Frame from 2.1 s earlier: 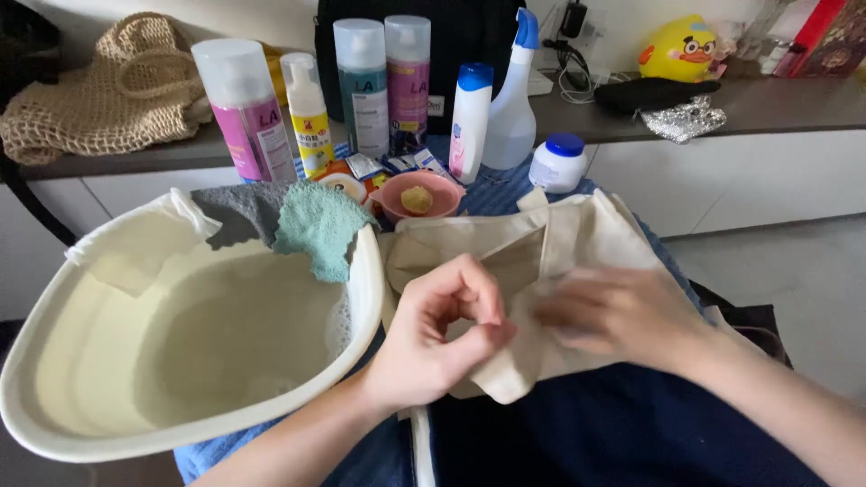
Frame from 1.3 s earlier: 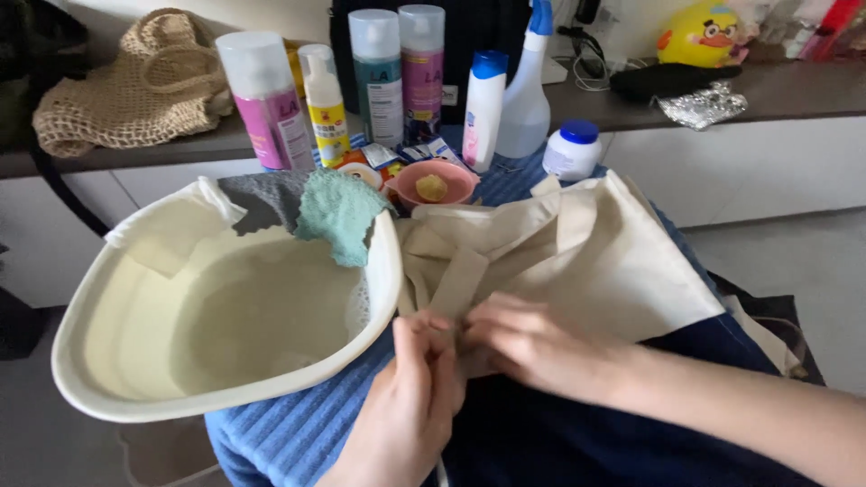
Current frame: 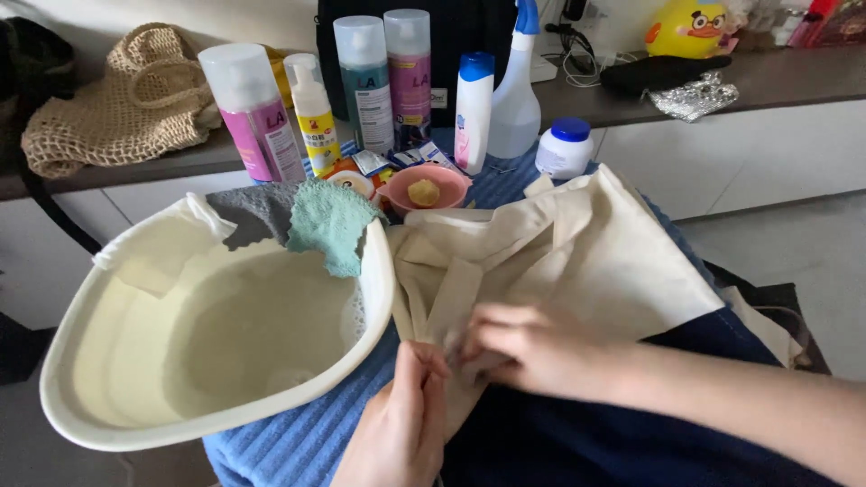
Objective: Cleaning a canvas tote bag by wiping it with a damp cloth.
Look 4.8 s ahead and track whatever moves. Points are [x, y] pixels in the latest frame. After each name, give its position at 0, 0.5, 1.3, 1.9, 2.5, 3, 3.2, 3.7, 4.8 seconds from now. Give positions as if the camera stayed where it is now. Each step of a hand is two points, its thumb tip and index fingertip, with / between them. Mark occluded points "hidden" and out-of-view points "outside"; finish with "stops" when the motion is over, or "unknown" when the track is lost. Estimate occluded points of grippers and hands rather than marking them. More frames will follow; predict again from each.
cream and navy canvas tote bag: [585, 352] [600, 373] [624, 354] [609, 350] [607, 349] [596, 353] [583, 351] [579, 364] [569, 360]
pink and gray cleaning cloth: [474, 348] [607, 257] [557, 192] [562, 187] [633, 191] [585, 209] [552, 244] [533, 225] [448, 300]
left hand: [436, 380]/[441, 375] [502, 412]/[483, 347] [531, 204]/[547, 219] [530, 221]/[550, 250] [593, 322]/[593, 298] [616, 427]/[538, 369] [489, 369]/[492, 363] [587, 470]/[562, 386] [509, 433]/[483, 443]
right hand: [478, 375]/[469, 361] [607, 265]/[595, 246] [575, 223]/[550, 213] [562, 211]/[549, 204] [657, 191]/[625, 184] [601, 213]/[584, 200] [561, 248]/[545, 228] [551, 242]/[533, 219] [459, 315]/[438, 307]

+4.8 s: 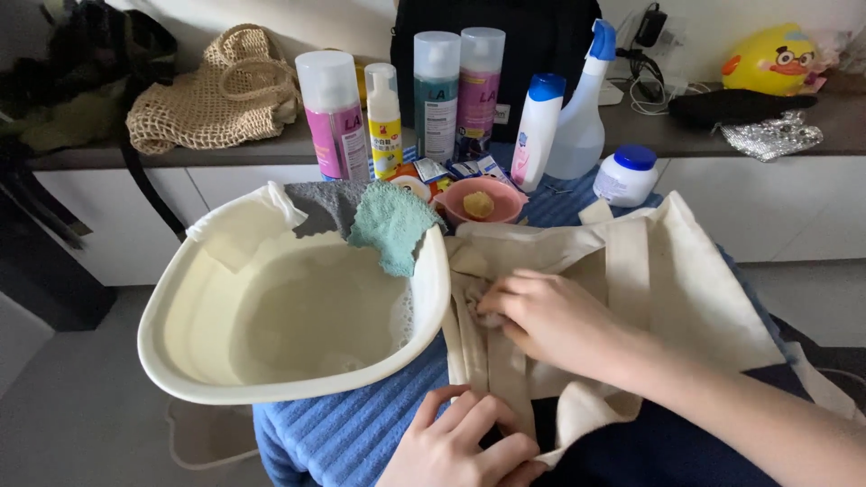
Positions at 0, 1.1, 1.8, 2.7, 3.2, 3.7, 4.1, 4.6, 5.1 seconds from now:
cream and navy canvas tote bag: [616, 383] [617, 380] [616, 381] [632, 394] [657, 404] [635, 398] [638, 406] [648, 411] [637, 397]
pink and gray cleaning cloth: [494, 308] [528, 361] [545, 447] [816, 372] [612, 430] [579, 338] [632, 341] [652, 362] [584, 443]
left hand: [547, 445]/[519, 450] [551, 462]/[531, 454] [547, 484]/[508, 370] outside/[619, 463] [497, 408]/[494, 418] [479, 414]/[485, 422] [490, 395]/[472, 412] [513, 423]/[530, 419] [537, 432]/[530, 446]
right hand: [503, 325]/[483, 314] [546, 363]/[523, 374] [557, 468]/[530, 462] [854, 383]/[802, 368] [648, 470]/[592, 447] [594, 360]/[595, 371] [632, 344]/[584, 290] [648, 364]/[652, 376] [563, 461]/[550, 439]

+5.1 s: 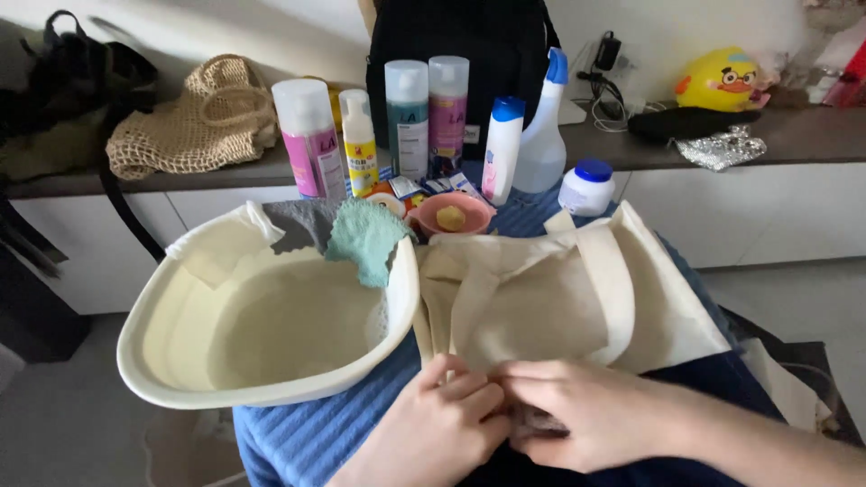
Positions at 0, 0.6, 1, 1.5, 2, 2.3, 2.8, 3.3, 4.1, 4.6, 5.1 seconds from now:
cream and navy canvas tote bag: [582, 376] [579, 363] [578, 376] [572, 366] [576, 355] [575, 353] [569, 354] [570, 353] [575, 371] [569, 363] [567, 354]
pink and gray cleaning cloth: [537, 422] [567, 386] [615, 361] [644, 291] [577, 362] [593, 318] [571, 290] [550, 316] [588, 221] [570, 282] [580, 238]
left hand: [495, 415]/[489, 428] [489, 406]/[497, 421] [502, 411]/[487, 414] [581, 386]/[534, 355] [574, 388]/[512, 387] [565, 371]/[540, 377] [569, 385]/[536, 374] [595, 405]/[556, 390] [597, 422]/[556, 409] [595, 418]/[556, 401] [595, 415]/[560, 396]
right hand: [518, 440]/[507, 421] [574, 406]/[575, 401] [624, 343]/[629, 358] [642, 283]/[655, 262] [588, 386]/[581, 386] [612, 351]/[604, 348] [590, 320]/[583, 319] [569, 365]/[555, 361] [595, 245]/[589, 238] [564, 297]/[564, 301] [578, 271]/[563, 258]

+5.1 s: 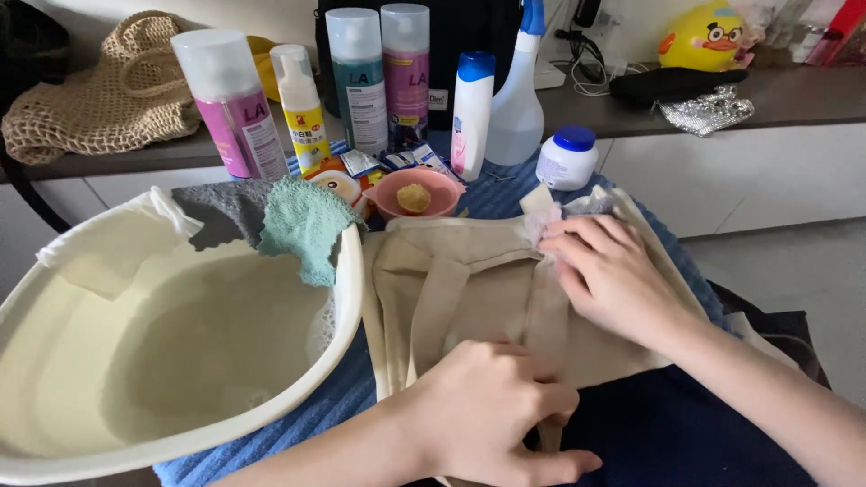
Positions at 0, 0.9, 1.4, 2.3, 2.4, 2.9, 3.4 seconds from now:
pink and gray cleaning cloth: [564, 223] [561, 248] [559, 302] [603, 360] [609, 339] [440, 261] [555, 283]
right hand: [562, 264]/[544, 249] [566, 285]/[538, 253] [577, 340]/[541, 323] [579, 318]/[609, 369] [586, 283]/[611, 327] [490, 297]/[424, 278] [602, 313]/[559, 294]

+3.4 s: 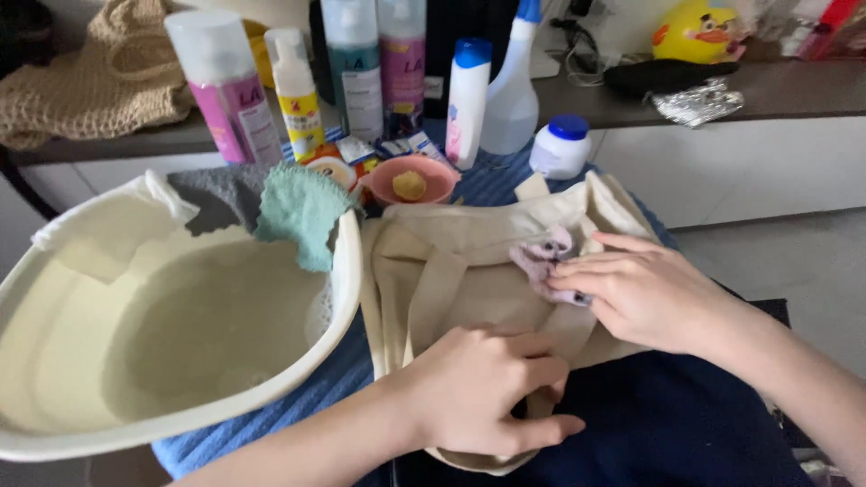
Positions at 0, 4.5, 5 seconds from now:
cream and navy canvas tote bag: [548, 363] [596, 383] [596, 383]
pink and gray cleaning cloth: [548, 268] [849, 392] [805, 391]
right hand: [593, 296]/[552, 278] [759, 373]/[772, 347] [701, 318]/[705, 327]

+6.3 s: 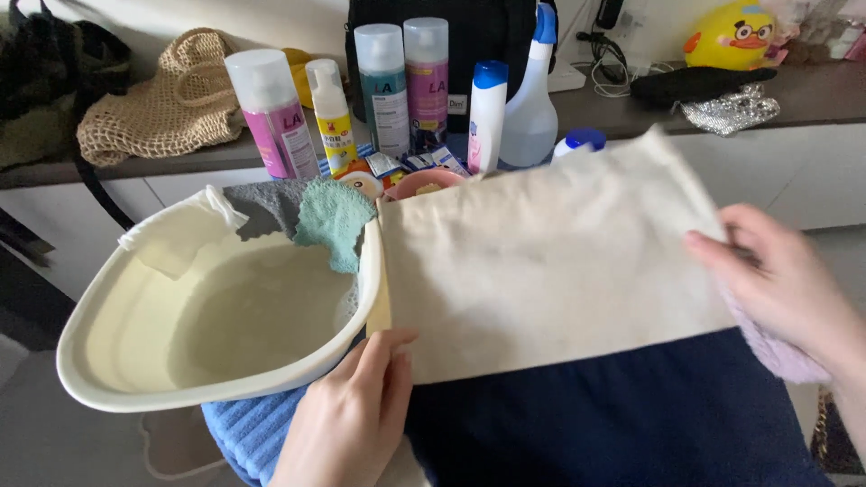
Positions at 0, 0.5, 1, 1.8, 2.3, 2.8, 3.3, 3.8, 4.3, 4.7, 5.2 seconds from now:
cream and navy canvas tote bag: [568, 354] [563, 366] [554, 375] [563, 374] [557, 370] [553, 369] stops
pink and gray cleaning cloth: [774, 338] [573, 176] [471, 243] [422, 238] [429, 283] [443, 295] [424, 253] [435, 275] [468, 329] [474, 240] [496, 299]
left hand: [400, 363]/[409, 336] [411, 383]/[419, 358] [407, 385]/[415, 368] [408, 387]/[414, 370] [407, 385]/[415, 365] [414, 382]/[407, 386] [404, 384]/[405, 391] [412, 384]/[411, 386] [411, 388]/[407, 389] [410, 387]/[414, 385] [435, 386]/[415, 358]
right hand: [690, 244]/[692, 249] [546, 198]/[570, 162] [478, 206]/[481, 216] [426, 302]/[395, 272] [399, 295]/[386, 229] [414, 333]/[397, 278] [390, 258]/[379, 217] [411, 301]/[395, 254] [459, 368]/[427, 332] [513, 235]/[489, 200] [510, 268]/[504, 255]

